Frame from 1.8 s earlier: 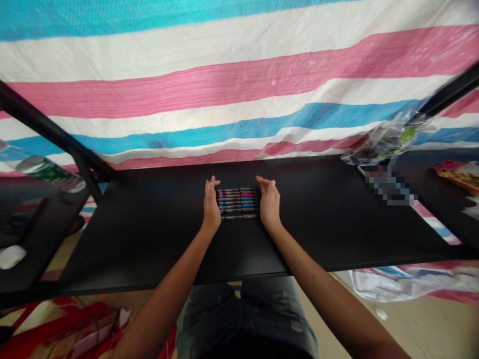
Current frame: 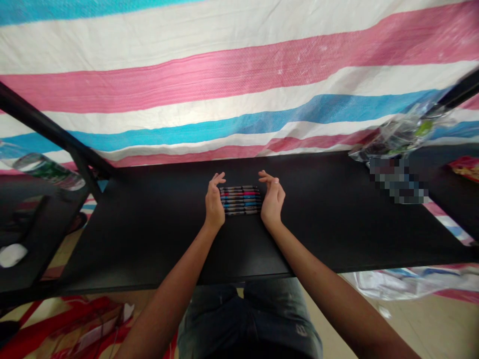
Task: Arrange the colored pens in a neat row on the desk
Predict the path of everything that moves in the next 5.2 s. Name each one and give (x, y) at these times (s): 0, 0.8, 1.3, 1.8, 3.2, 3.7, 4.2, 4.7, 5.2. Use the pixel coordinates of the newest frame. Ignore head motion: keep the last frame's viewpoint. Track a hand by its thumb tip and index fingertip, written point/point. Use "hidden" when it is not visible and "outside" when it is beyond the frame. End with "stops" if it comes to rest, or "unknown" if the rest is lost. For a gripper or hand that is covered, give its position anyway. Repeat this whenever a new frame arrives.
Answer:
bunch of colored pens: (241, 201) (239, 202) (240, 202) (239, 202) (237, 210) (240, 232) (242, 236) stops
black pen with gray grip: (241, 186) (239, 187) (240, 187) (239, 187) (237, 194) (239, 212) (240, 217) stops
left hand: (213, 187)/(225, 183) (209, 181)/(224, 183) (211, 182)/(225, 183) (211, 183)/(224, 183) (208, 189)/(225, 189) (205, 214)/(224, 210) (213, 222)/(230, 217) (210, 221)/(228, 216) (209, 221)/(226, 217)
right hand: (277, 180)/(260, 183) (273, 175)/(254, 180) (270, 175)/(251, 181) (271, 175)/(253, 180) (273, 181)/(254, 186) (283, 200)/(259, 203) (272, 210)/(253, 210) (277, 207)/(256, 210) (281, 208)/(259, 212)

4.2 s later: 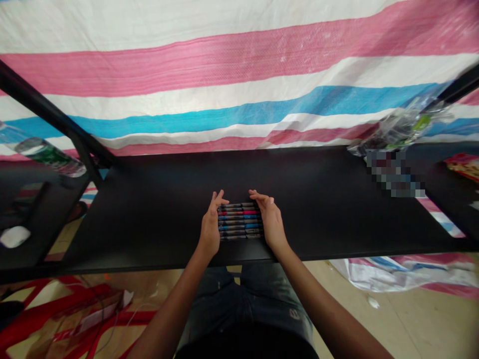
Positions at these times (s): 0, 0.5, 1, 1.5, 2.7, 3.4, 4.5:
black pen with gray grip: (239, 204) (240, 204) (239, 204) (240, 204) (239, 204) (240, 200) (234, 175)
left hand: (213, 208)/(229, 204) (210, 207)/(227, 204) (209, 207)/(225, 205) (206, 207)/(223, 206) (241, 237)/(239, 235) (243, 236)/(240, 237) (233, 179)/(233, 184)
right hand: (271, 198)/(252, 199) (275, 196)/(255, 199) (279, 196)/(258, 200) (280, 196)/(259, 200) (257, 205)/(252, 201) (257, 199)/(255, 201) (240, 170)/(243, 173)

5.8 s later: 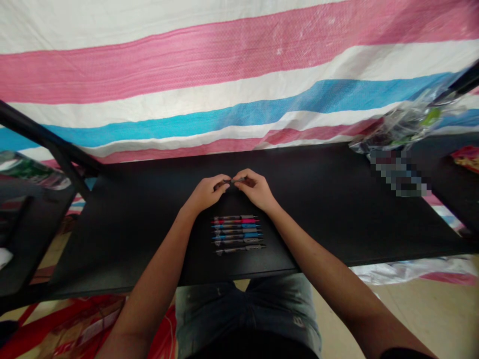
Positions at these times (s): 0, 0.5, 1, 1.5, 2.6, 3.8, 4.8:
left hand: (228, 186)/(232, 182) (229, 184)/(231, 185) (229, 184)/(223, 192) (226, 183)/(229, 180) stops
right hand: (234, 183)/(234, 180) (232, 183)/(233, 181) (233, 183)/(233, 179) (247, 169)/(247, 169) (254, 164)/(256, 166) (244, 171)/(254, 167) (240, 175)/(248, 171)

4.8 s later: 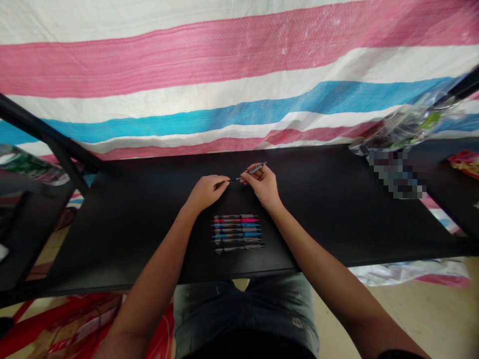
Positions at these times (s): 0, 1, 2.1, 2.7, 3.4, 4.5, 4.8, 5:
left hand: (228, 183)/(231, 181) (229, 184)/(233, 182) (233, 184)/(234, 186) (227, 179)/(226, 182) (225, 176)/(227, 178) (220, 173)/(223, 173) (224, 176)/(226, 178) (225, 178)/(228, 181)
right hand: (241, 174)/(249, 170) (241, 172)/(250, 171) (233, 180)/(240, 178) (249, 168)/(249, 169) (247, 171)/(245, 170) (236, 181)/(239, 178) (243, 172)/(244, 175) (244, 170)/(245, 178)

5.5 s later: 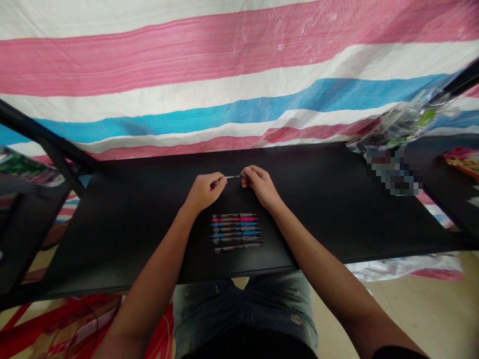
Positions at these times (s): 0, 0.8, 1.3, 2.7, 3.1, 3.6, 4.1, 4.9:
black pen with gray grip: (231, 177) (236, 166) (235, 167) (231, 175) (231, 182) stops
left hand: (226, 179)/(226, 186) (220, 177)/(229, 175) (222, 175)/(227, 169) (222, 177)/(226, 178) (228, 185)/(230, 183) (227, 182)/(230, 180) stops
right hand: (244, 167)/(242, 175) (246, 168)/(247, 169) (247, 168)/(248, 170) (242, 173)/(244, 175) (233, 180)/(236, 180) (234, 182)/(237, 176) (237, 176)/(239, 176) (238, 176)/(241, 177)

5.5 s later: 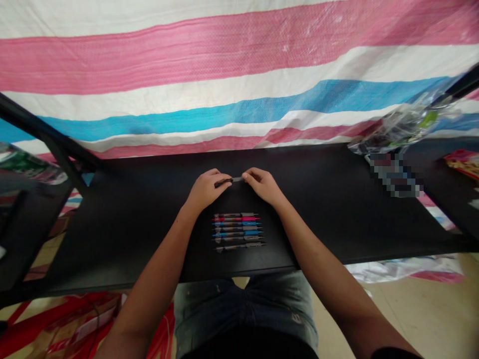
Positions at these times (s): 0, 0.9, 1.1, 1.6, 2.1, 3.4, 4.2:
black pen with gray grip: (231, 181) (227, 172) (225, 173) (225, 173) (222, 174) stops
left hand: (230, 183)/(232, 179) (201, 158)/(216, 162) (203, 161)/(210, 165) (202, 165)/(208, 165) (195, 162)/(208, 165) (197, 163)/(205, 175) (198, 165)/(204, 174)

